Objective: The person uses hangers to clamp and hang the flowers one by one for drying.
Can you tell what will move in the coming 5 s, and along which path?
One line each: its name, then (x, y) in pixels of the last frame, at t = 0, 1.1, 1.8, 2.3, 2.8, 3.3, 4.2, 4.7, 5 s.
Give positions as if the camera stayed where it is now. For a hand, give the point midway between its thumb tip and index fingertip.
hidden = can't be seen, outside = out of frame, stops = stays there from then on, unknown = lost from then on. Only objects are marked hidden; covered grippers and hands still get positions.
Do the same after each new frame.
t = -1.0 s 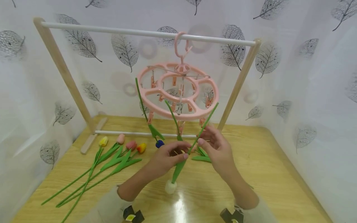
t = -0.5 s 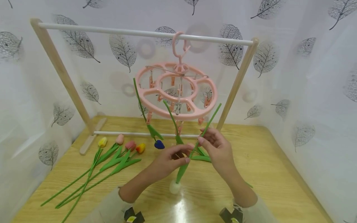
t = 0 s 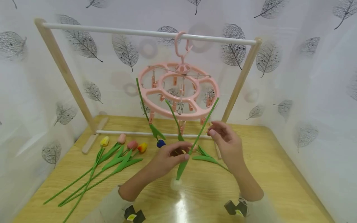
white tulip: (190, 151) (189, 150) (181, 141) (177, 139) (178, 138) stops
left hand: (191, 151) (189, 149) (182, 140) (178, 136) (178, 137) (179, 138) stops
right hand: (210, 128) (212, 111) (192, 119) (181, 120) (185, 121) (193, 128) (187, 128) (190, 126) (191, 126)

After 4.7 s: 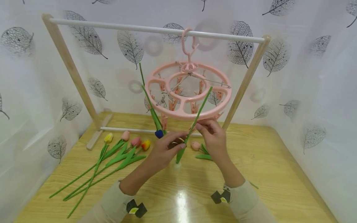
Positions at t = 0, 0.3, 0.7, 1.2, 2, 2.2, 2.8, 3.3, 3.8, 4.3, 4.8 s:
left hand: (187, 140) (187, 138) (185, 136) (186, 138) (185, 137) (185, 137) (183, 136) (178, 131) (178, 119) (178, 117) (171, 114)
right hand: (196, 125) (197, 125) (198, 125) (196, 126) (194, 126) (194, 124) (196, 124) (204, 128) (217, 144) (225, 157) (233, 170)

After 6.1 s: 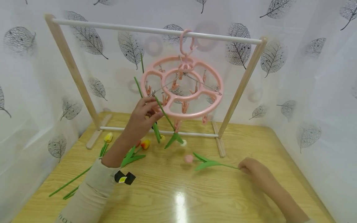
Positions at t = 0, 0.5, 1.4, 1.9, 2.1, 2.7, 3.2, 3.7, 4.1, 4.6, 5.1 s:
pink round clip hanger: (182, 84) (186, 84) (186, 84) (186, 84) (186, 84) (186, 84) (187, 85) (188, 86) (185, 87) (187, 88) (189, 89)
pink tulip: (218, 164) (202, 161) (191, 154) (191, 149) (191, 148) (192, 147) (192, 148) (189, 145) (184, 141) stops
left hand: (162, 112) (171, 125) (190, 158) (189, 153) (188, 152) (189, 151) (189, 152) (188, 148) (185, 144) (183, 140) (184, 141)
right hand: (241, 171) (224, 160) (212, 146) (213, 134) (226, 123) (218, 111) (219, 112) (213, 118) (206, 122) (194, 126) (197, 127)

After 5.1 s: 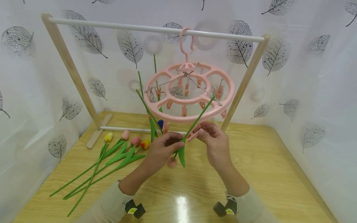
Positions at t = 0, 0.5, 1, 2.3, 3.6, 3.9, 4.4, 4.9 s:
yellow tulip: (99, 162) (99, 162) (99, 162) (99, 162) (99, 162) (99, 162) (99, 162) (91, 167)
left hand: (184, 142) (185, 143) (184, 144) (182, 139) (182, 139) (168, 144) (114, 155) (96, 168)
right hand: (198, 127) (197, 128) (196, 129) (217, 119) (216, 105) stops

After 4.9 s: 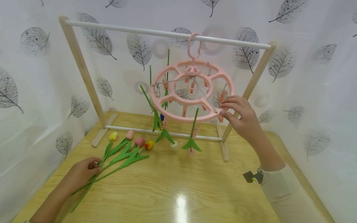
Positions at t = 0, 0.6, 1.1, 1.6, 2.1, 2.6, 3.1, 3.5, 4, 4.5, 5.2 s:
yellow tulip: (103, 161) (96, 162) (93, 160) (105, 167) (129, 176) (154, 170) (184, 155) (200, 148) (202, 150) (202, 145) (202, 147)
left hand: (101, 166) (95, 162) (93, 158) (105, 165) (131, 174) (154, 168) (180, 156) (189, 152) (191, 154) (179, 145) (179, 132)
right hand: (221, 111) (219, 112) (218, 113) (218, 113) (218, 112) (220, 110) (227, 118) (197, 149) (192, 152) (196, 152) (198, 153)

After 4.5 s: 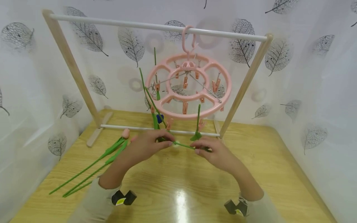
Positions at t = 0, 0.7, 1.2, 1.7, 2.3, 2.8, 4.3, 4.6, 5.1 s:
yellow tulip: (194, 147) (195, 147) (194, 146) (194, 146) (193, 147) (191, 144) (184, 138) (184, 136) (181, 134)
left hand: (174, 143) (174, 131) (193, 147) (194, 150) (194, 148) (191, 145) (185, 141) (185, 139) (181, 135)
right hand: (192, 150) (194, 151) (194, 145) (195, 144) (199, 140) (230, 118) (211, 110) (198, 113) (180, 112)

